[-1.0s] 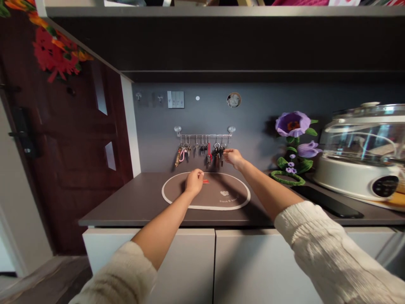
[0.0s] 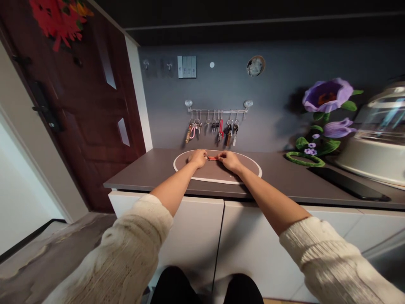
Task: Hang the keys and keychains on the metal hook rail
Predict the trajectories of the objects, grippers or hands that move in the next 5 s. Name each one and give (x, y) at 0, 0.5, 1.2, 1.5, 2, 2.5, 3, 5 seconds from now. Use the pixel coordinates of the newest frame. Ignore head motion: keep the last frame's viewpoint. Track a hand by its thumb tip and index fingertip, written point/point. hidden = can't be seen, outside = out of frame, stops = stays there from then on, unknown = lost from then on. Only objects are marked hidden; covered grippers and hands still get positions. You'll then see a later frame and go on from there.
key with red-orange tag: (213, 158) (213, 158) (212, 155) (212, 155) (215, 154) (226, 151) (244, 132) (245, 133)
left hand: (207, 157)/(208, 155) (209, 156)/(210, 157) (209, 148)/(212, 151) (211, 148)/(213, 151) (212, 147)/(214, 149) (215, 152)/(216, 156) (215, 156)/(216, 159) (213, 152)/(214, 154)
right hand: (219, 157)/(217, 159) (218, 157)/(216, 159) (215, 152)/(214, 152) (214, 152)/(215, 151) (217, 149)/(218, 151) (228, 147)/(228, 148) (246, 130)/(245, 131) (242, 133)/(242, 132)

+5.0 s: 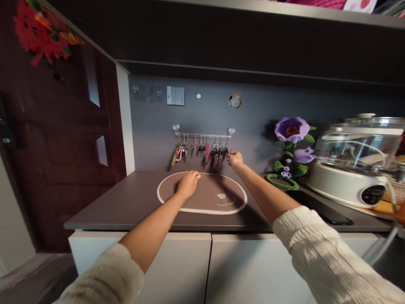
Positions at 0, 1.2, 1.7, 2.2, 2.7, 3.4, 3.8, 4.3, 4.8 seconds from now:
keys with long brown-gold charm: (175, 155) (175, 155) (175, 155) (178, 151) hidden hidden (187, 183) stops
keys with pink loop strap: (180, 154) (180, 154) (180, 154) (186, 156) (187, 166) (189, 183) (190, 190) stops
keys with red strap: (207, 152) (207, 152) (207, 152) (207, 152) (207, 152) (207, 152) (207, 152) (203, 145) hidden
key bunch with dark fob: (215, 155) (215, 155) (215, 155) (216, 155) (217, 156) (215, 180) (220, 185) stops
key with red-orange tag: (228, 157) (227, 152) (227, 152) (225, 150) (228, 148) (214, 168) (205, 180) (205, 180) hidden
bunch of small black keys: (201, 149) (201, 149) (201, 149) (201, 149) (201, 149) (201, 149) (201, 149) (203, 138) hidden
left hand: (198, 176)/(200, 178) (195, 200)/(181, 167) (181, 162)/(171, 148) (191, 148)/(185, 147) unknown
right hand: (226, 156)/(226, 155) (213, 197)/(222, 169) (222, 161)/(228, 152) (214, 150)/(227, 144) (217, 147)/(228, 142) (211, 170)/(211, 166) (204, 151)/(207, 148) (203, 136)/(203, 138) (207, 181)/(205, 177)

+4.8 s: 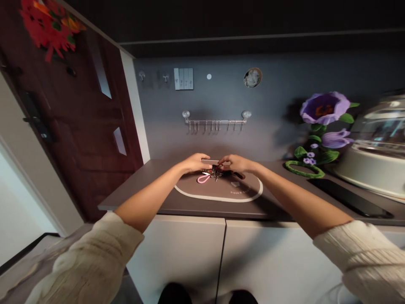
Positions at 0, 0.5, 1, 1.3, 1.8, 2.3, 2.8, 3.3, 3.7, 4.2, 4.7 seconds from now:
keys with long brown-gold charm: (200, 171) (200, 171) (200, 171) (200, 171) hidden hidden hidden hidden hidden (207, 164) (206, 165)
left hand: (212, 168)/(211, 161) (192, 149)/(188, 172) (191, 153)/(186, 174) (200, 146)/(194, 160) (207, 163)/(208, 165) (209, 170)/(210, 171) (206, 164)/(207, 165) (201, 157)/(202, 158) (200, 157)/(202, 156) (205, 157)/(205, 159) (204, 157)/(205, 160)
right hand: (221, 169)/(218, 166) (234, 150)/(239, 171) (236, 154)/(240, 175) (225, 147)/(222, 161) (214, 158)/(212, 156) (215, 162)/(211, 161) (212, 161)/(209, 162) (208, 161)/(209, 163) (210, 158)/(211, 159) (211, 156)/(210, 158) (208, 158)/(208, 159)

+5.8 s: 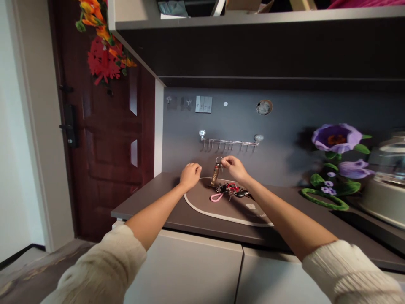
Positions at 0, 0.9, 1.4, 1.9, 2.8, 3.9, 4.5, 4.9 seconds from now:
keys with long brown-gold charm: (216, 172) (201, 156) (201, 159) stops
left hand: (200, 167)/(201, 171) (194, 169)/(195, 173) (194, 170)/(195, 174) (195, 170)/(196, 174) (215, 181)/(217, 183) (215, 183)/(216, 185) (220, 183)/(221, 184) (221, 182)/(221, 184)
right hand: (222, 160)/(222, 163) (206, 145)/(205, 148) (207, 149)/(206, 151) (210, 150)/(208, 152) (227, 183)/(224, 180) (225, 185)/(219, 186) (225, 182)/(221, 181) (223, 181)/(219, 180)

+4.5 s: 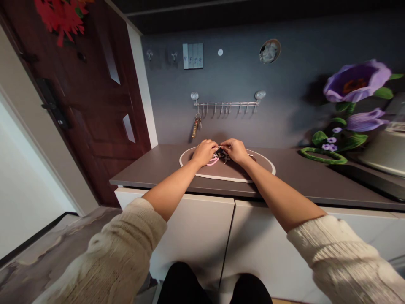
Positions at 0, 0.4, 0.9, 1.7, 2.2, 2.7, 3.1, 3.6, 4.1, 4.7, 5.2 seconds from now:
small black-headed key: hidden hidden (217, 150) (218, 147) (217, 128) (208, 117) (203, 118) stops
left hand: (217, 148)/(218, 149) (218, 147)/(218, 149) (212, 144)/(215, 146) (210, 143)/(211, 145) (201, 141)/(202, 144) (201, 141)/(202, 145) (201, 142)/(202, 145) (201, 142)/(202, 145) (202, 141)/(203, 145) (212, 143)/(214, 146) (212, 149)/(214, 151)
right hand: (222, 147)/(218, 146) (220, 146)/(217, 145) (219, 144)/(218, 146) (221, 142)/(221, 146) (220, 125)/(220, 128) (212, 114)/(210, 116) (208, 114)/(206, 115) (207, 115)/(206, 116) (213, 117)/(211, 120) (226, 139)/(224, 140) (224, 152)/(220, 153)

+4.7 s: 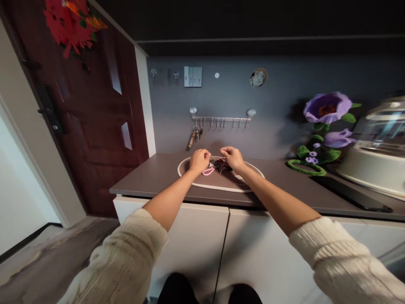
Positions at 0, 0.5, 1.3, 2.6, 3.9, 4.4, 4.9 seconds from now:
keys with pink loop strap: (208, 171) (208, 171) (210, 170) (210, 168) (220, 165) (216, 159) (217, 160)
left hand: (209, 154)/(210, 157) (208, 160)/(209, 161) (208, 161)/(209, 163) (208, 153)/(210, 155) (219, 157)/(217, 156) (214, 158)/(217, 154) (212, 156)/(215, 155)
right hand: (221, 151)/(219, 151) (219, 162)/(216, 163) (219, 162)/(216, 162) (214, 163)/(214, 163) (220, 154)/(215, 151) (219, 154)/(215, 153) (222, 152)/(218, 153)

